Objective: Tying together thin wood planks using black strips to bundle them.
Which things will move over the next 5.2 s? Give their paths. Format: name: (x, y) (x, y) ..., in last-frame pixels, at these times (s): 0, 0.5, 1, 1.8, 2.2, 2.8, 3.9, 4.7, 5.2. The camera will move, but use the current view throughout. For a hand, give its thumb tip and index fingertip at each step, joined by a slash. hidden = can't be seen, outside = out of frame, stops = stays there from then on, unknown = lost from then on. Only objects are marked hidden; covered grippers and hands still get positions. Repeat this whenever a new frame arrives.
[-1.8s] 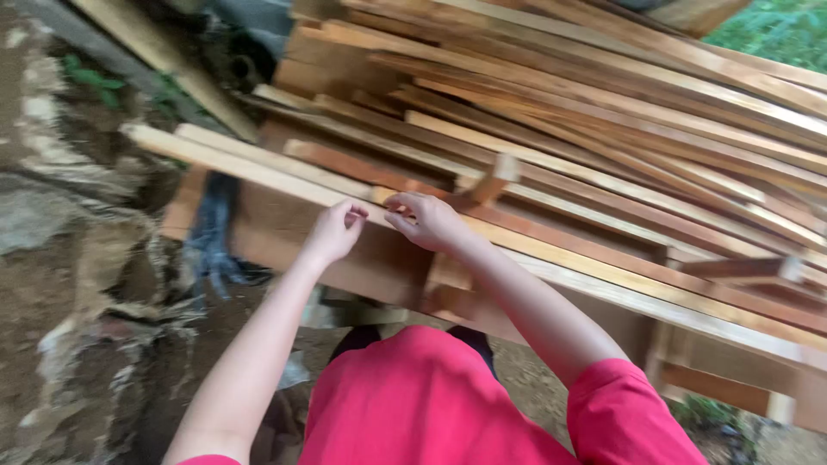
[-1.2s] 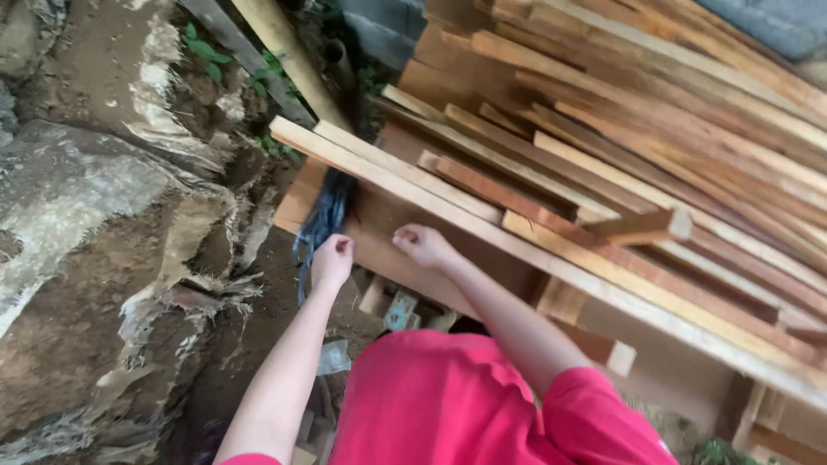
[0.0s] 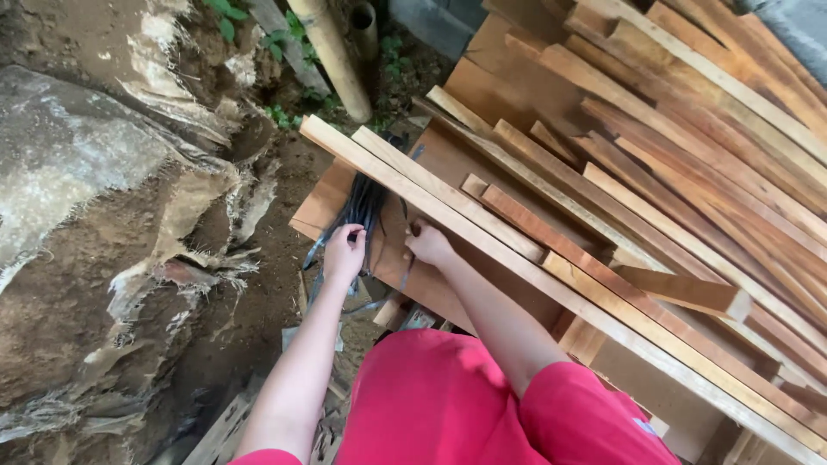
black plastic tying strip: (410, 245) (500, 258) (581, 221) (581, 281) (581, 300) (595, 298) (591, 277) (584, 269) (582, 269)
left hand: (364, 236)/(362, 232) (430, 258)/(425, 249) (490, 277)/(495, 268) (502, 267)/(516, 257) (511, 294)/(518, 288) (581, 317)/(566, 333) (607, 278)/(569, 283) (582, 268)/(578, 262) (588, 267)/(582, 261)
right hand: (401, 241)/(406, 234) (494, 265)/(493, 261) (572, 224)/(572, 215) (550, 240)/(557, 252) (560, 237)/(560, 239) (592, 256)/(586, 256) (599, 268)/(598, 282) (602, 257)/(604, 257) (592, 270)/(591, 268)

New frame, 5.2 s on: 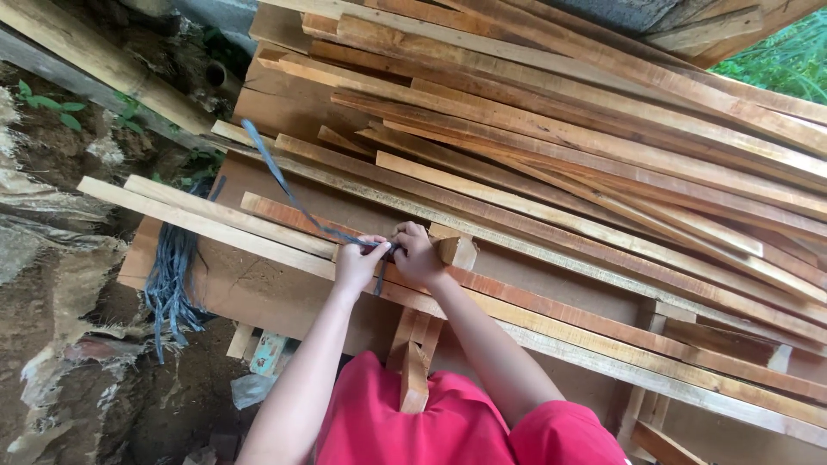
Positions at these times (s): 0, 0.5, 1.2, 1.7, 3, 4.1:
black plastic tying strip: (385, 251) (386, 253) (384, 243) (386, 247) (400, 261) (391, 226)
left hand: (389, 247)/(386, 242) (388, 243)/(386, 239) (370, 227)/(379, 228) (389, 267)/(391, 280) (401, 278)/(402, 286) (391, 224)/(393, 245)
right hand: (396, 249)/(393, 248) (398, 255)/(391, 257) (396, 233)/(392, 230) (401, 232)/(399, 231) (386, 232)/(395, 247) (393, 241)/(400, 243)

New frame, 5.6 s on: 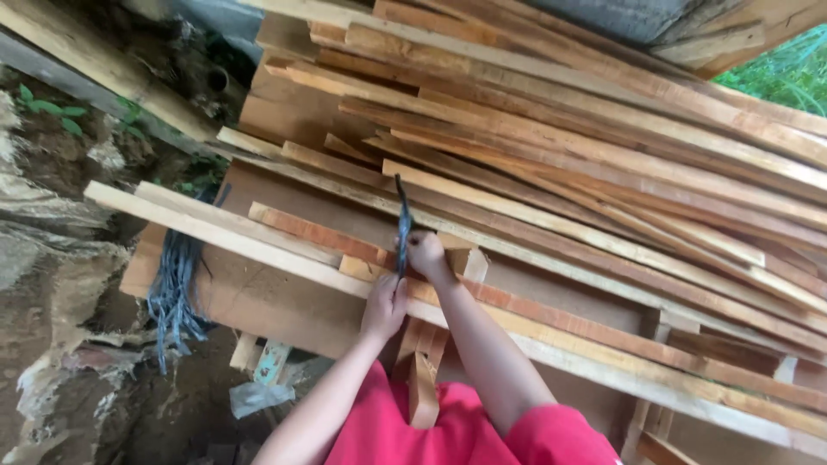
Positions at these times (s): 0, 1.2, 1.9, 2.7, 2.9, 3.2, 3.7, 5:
black plastic tying strip: (402, 256) (394, 243) (396, 248) (394, 248) (395, 246) (400, 239) (402, 250) (396, 249)
left hand: (404, 281)/(405, 295) (388, 246)/(394, 237) (388, 246)/(388, 245) (393, 245)/(387, 243) (401, 238)/(391, 243) (397, 231)/(389, 233) (404, 222)/(396, 223) (396, 222)/(391, 224)
right hand: (403, 244)/(402, 249) (395, 243)/(393, 244) (397, 248)/(400, 242) (397, 253)/(401, 251) (401, 249)/(402, 250) (402, 252)/(403, 248) (404, 259)/(407, 268) (395, 262)/(397, 270)

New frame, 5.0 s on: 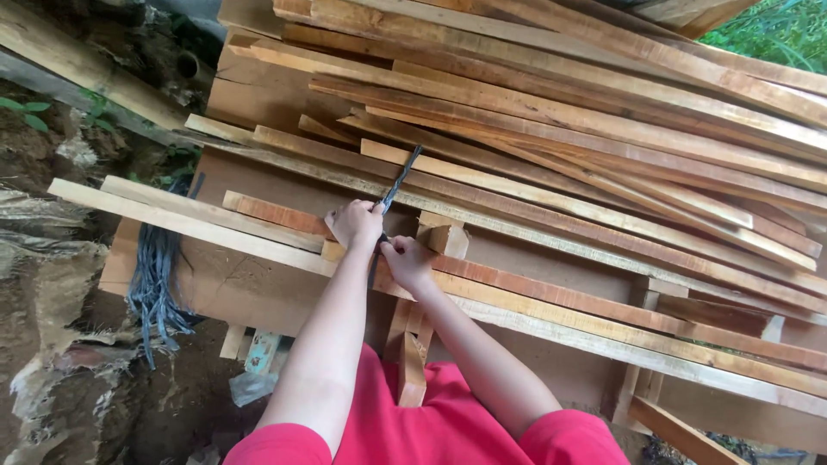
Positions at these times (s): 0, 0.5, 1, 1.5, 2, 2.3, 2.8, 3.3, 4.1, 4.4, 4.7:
black plastic tying strip: (382, 235) (384, 237) (385, 232) (382, 238) (387, 234) (386, 234) (385, 238) (388, 237) (358, 241) stops
left hand: (381, 207)/(375, 209) (379, 204)/(375, 207) (380, 206)/(376, 209) (370, 211)/(369, 200) (380, 213)/(381, 217) (379, 211)/(379, 213) (378, 211)/(377, 212) (378, 207)/(374, 210) (378, 252)/(361, 221) (310, 274)/(301, 257) (163, 306)/(164, 301)
right hand: (381, 249)/(384, 257) (389, 250)/(388, 240) (384, 248)/(387, 259) (389, 243)/(392, 244) (394, 240)/(388, 244) (387, 251)/(389, 249) (395, 242)/(391, 250) (388, 260)/(390, 262) (371, 289)/(388, 239) (355, 247)/(381, 210) (280, 262)/(270, 218)

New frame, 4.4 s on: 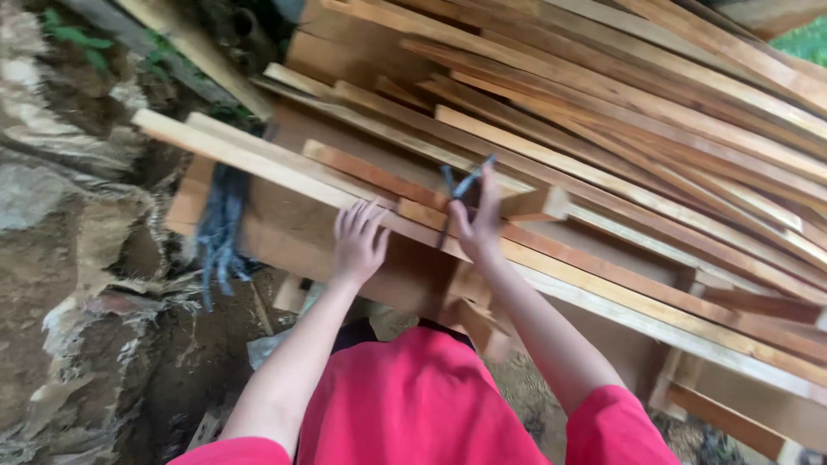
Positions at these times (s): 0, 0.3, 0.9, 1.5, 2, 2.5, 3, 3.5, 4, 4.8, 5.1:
black plastic tying strip: hidden hidden hidden (257, 240) (261, 225) (418, 247) (635, 322) (641, 288) (635, 294) (583, 372) (567, 371)
left hand: (393, 232)/(387, 215) (244, 251)/(245, 246) (227, 235)/(226, 236) (219, 234)/(245, 244) (236, 223)/(251, 230) (269, 224)/(271, 221) (598, 288)/(599, 277) (592, 290)/(583, 259) (591, 302)/(582, 277) (580, 296)/(578, 274) (585, 299)/(582, 276)
right hand: (452, 205)/(485, 170) (379, 213)/(375, 170) (226, 261)/(231, 249) (243, 225)/(245, 221) (261, 234)/(272, 244) (422, 252)/(402, 237) (635, 320)/(630, 307) (636, 303)/(640, 300) (627, 307)/(640, 296) (605, 376)/(601, 365) (572, 370)/(569, 370)

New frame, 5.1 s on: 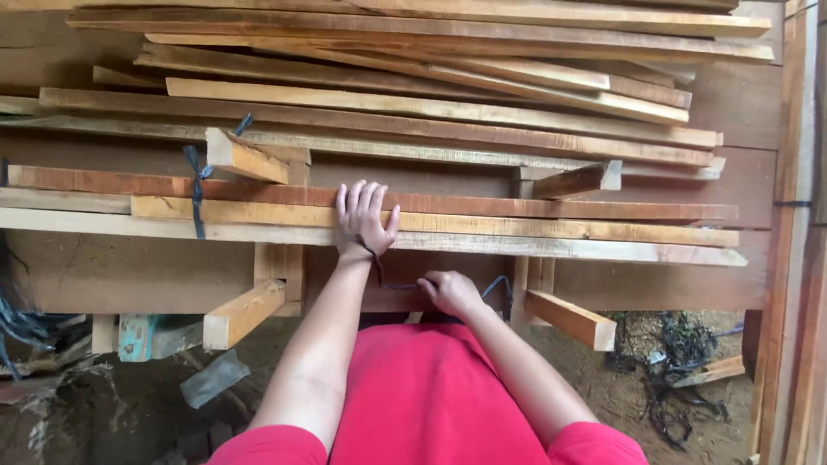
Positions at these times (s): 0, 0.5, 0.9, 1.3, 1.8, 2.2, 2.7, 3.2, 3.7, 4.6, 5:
black plastic tying strip: (421, 285) (379, 229) (345, 182) (403, 187) (419, 179) (430, 183) (434, 192) (434, 188) (440, 253) (445, 195) (433, 180)
left hand: (396, 209)/(385, 187) (394, 208)/(383, 187) (405, 171)/(382, 187) (416, 182)/(391, 191) (437, 180)/(425, 191) (440, 189)/(432, 195) (445, 198)/(441, 195) (445, 196)/(447, 186) (438, 189)/(433, 192) (438, 174)/(431, 197) (432, 163)/(443, 175)
right hand: (422, 283)/(426, 284) (447, 251)/(437, 253) (434, 247)/(430, 251) (426, 254)/(425, 259) (422, 280)/(428, 280) (438, 242)/(430, 272) (433, 229)/(434, 262) (438, 229)/(439, 265) (452, 277)/(451, 290) (453, 132)/(431, 148) (433, 192)/(443, 178)

